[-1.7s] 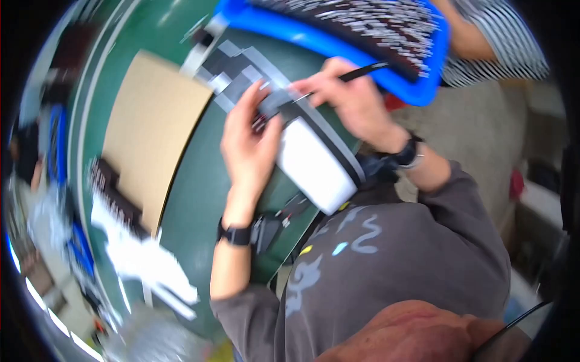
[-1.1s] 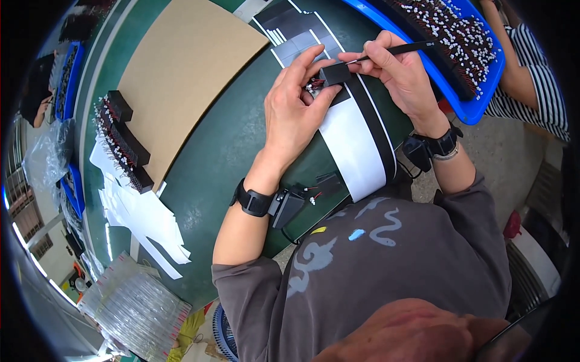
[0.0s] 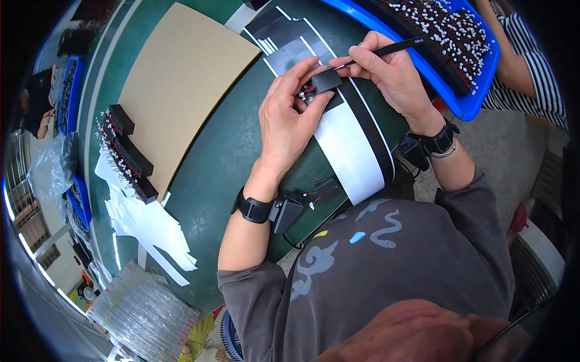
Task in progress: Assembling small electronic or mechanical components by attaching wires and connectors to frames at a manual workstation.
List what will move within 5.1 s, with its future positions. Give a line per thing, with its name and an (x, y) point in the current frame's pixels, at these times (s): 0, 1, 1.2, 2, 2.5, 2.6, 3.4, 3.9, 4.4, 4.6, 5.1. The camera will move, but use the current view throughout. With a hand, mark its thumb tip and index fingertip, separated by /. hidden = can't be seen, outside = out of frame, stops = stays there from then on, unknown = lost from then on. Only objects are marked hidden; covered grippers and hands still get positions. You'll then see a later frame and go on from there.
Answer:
black tweezers: (381, 52) (393, 106) (392, 98) (387, 71) (394, 83) (392, 79) (386, 75) (386, 52) (383, 48) (382, 49) (377, 50)
black battery pack with wires: (325, 81) (336, 144) (337, 158) (329, 190) stops
black adhesive patch: hidden hidden hidden (342, 78) (339, 81) (338, 80) (340, 80) (326, 74) (322, 71) (322, 71) (318, 74)
left hand: (329, 96)/(315, 62) (342, 85)/(320, 47) (333, 90)/(319, 63) (322, 82)/(310, 57) (321, 83)/(310, 58) (321, 83)/(310, 58) (320, 84)/(309, 58) (319, 88)/(310, 68) (320, 88)/(311, 65) (319, 88)/(311, 66) (320, 92)/(311, 70)
right hand: (356, 53)/(359, 61) (351, 84)/(348, 76) (354, 166)/(351, 157) (350, 78)/(358, 83) (354, 85)/(362, 89) (354, 81)/(361, 86) (350, 80)/(362, 85) (365, 42)/(373, 60) (358, 39)/(362, 56) (358, 41)/(361, 56) (350, 45)/(355, 60)

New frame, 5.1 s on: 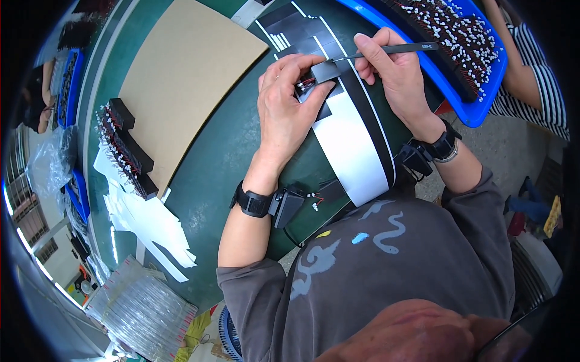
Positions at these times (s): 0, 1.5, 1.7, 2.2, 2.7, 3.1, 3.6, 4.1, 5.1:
black tweezers: (390, 50) hidden (425, 144) (395, 147) (385, 72) (389, 77) (397, 146) (406, 54) (404, 53)
black battery pack with wires: (324, 71) hidden (371, 119) (340, 181) stops
black battery pack with wires: hidden hidden (331, 65) (323, 55) (325, 60) (327, 60) (328, 64) (339, 74) (338, 77)
black adhesive patch: hidden hidden hidden hidden (341, 81) (338, 82) (332, 138) (352, 70) (341, 74)
left hand: (328, 89)/(320, 65) (313, 84)/(300, 61) (338, 78)/(328, 52) (339, 75)/(322, 44) (329, 77)/(317, 52) (328, 74)/(317, 48) (329, 77)/(315, 44) (338, 87)/(324, 44) (337, 89)/(325, 45)
right hand: (363, 42)/(367, 58) (353, 86)/(353, 70) (386, 132)/(390, 119) (369, 162)/(368, 149) (347, 82)/(354, 82) (349, 85)/(361, 87) (356, 138)/(371, 136) (378, 46)/(383, 60) (368, 50)/(374, 60)

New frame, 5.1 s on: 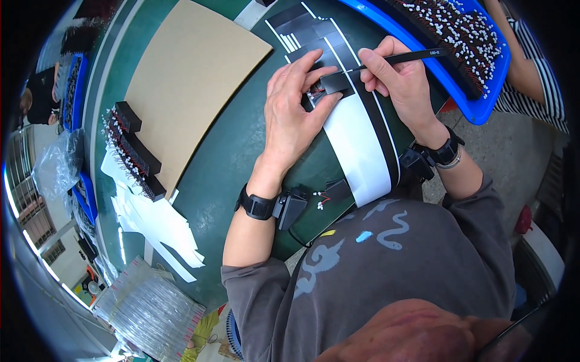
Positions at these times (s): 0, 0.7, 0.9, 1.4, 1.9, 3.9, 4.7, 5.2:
black tweezers: (401, 58) (398, 59) (397, 60) (407, 65) (376, 87) (398, 71) stops
black battery pack with wires: (334, 83) (333, 83) (333, 83) (335, 82) (331, 80) (335, 193) stops
left hand: (333, 96)/(320, 52) (333, 99)/(316, 56) (334, 99)/(318, 57) (338, 97)/(319, 54) (335, 89)/(314, 43) (327, 84)/(310, 47) stops
right hand: (364, 56)/(370, 66) (358, 59)/(365, 67) (358, 60)/(365, 68) (372, 64)/(370, 61) (355, 95)/(353, 86) (360, 77)/(369, 79) stops

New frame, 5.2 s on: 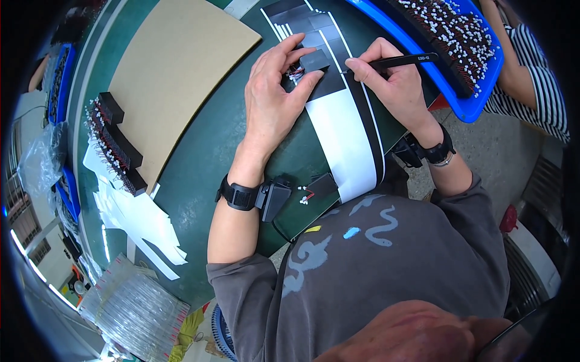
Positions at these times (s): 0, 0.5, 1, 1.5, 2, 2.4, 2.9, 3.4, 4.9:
black tweezers: (391, 62) (393, 65) (390, 90) (392, 70) (393, 68) (408, 113) (390, 45) (390, 45) (356, 73)
black adhesive patch: hidden hidden hidden (335, 84) (336, 83) (341, 120) (324, 64) (323, 65) hidden
right hand: (350, 70)/(359, 71) (351, 69)/(361, 71) (348, 92)/(358, 87) (352, 76)/(361, 76) (350, 71)/(362, 72) (366, 114)/(374, 115) (365, 35)/(363, 49) (359, 39)/(358, 51) (336, 70)/(331, 58)

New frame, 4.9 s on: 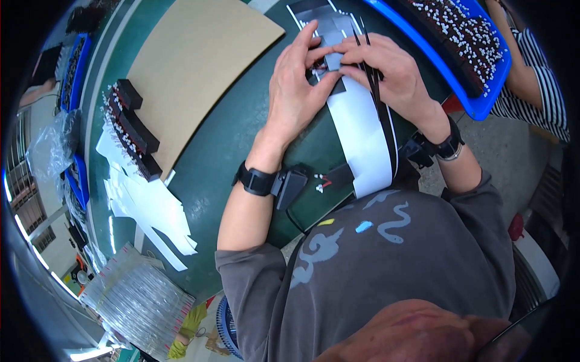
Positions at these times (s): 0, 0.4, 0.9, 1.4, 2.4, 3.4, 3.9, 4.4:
black tweezers: (370, 68) (378, 71) (380, 134) (363, 144) (384, 99) (386, 90) (385, 89) (393, 103)
black battery pack with wires: (333, 62) (333, 56) (330, 138) (330, 152) (333, 172) stops
black battery pack with wires: hidden hidden (327, 48) (330, 52) (314, 60) (320, 82) hidden hidden
left hand: (336, 75)/(314, 25) (334, 66)/(313, 15) (328, 60)/(303, 14) (332, 62)/(309, 15) (319, 76)/(300, 32) (323, 94)/(300, 53) unknown
right hand: (351, 65)/(347, 53) (356, 66)/(357, 54) (346, 123)/(345, 114) (343, 142)/(340, 143) (366, 101)/(360, 95) (350, 93)/(361, 92) (352, 96)/(361, 96) (357, 112)/(365, 109)

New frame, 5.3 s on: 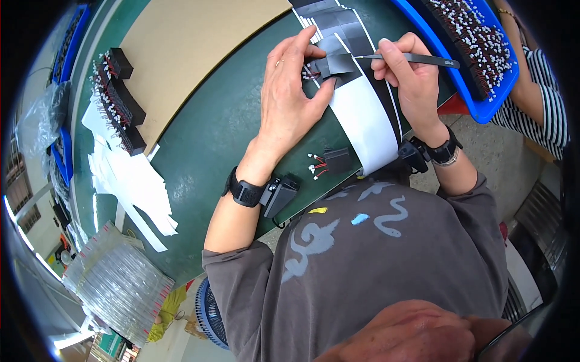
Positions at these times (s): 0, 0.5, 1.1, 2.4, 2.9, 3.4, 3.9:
black tweezers: (410, 58) (404, 54) (403, 53) (366, 73) (364, 74) (407, 65) (401, 53)
black battery pack with wires: (330, 67) (332, 69) (332, 68) (344, 62) (331, 65) (316, 54) (327, 54)
black battery pack with white label: hidden hidden hidden hidden (345, 148) (327, 117) (327, 117)
left hand: (326, 81)/(314, 28) (327, 81)/(314, 26) (327, 81)/(314, 27) (330, 75)/(334, 56) (340, 163)/(341, 146) (326, 74)/(314, 45) (328, 69)/(321, 46)
right hand: (388, 47)/(392, 59) (376, 48)/(380, 56) (369, 50)/(372, 54) (345, 73)/(351, 63) (344, 74)/(350, 61) (372, 66)/(366, 49) (362, 52)/(370, 58)

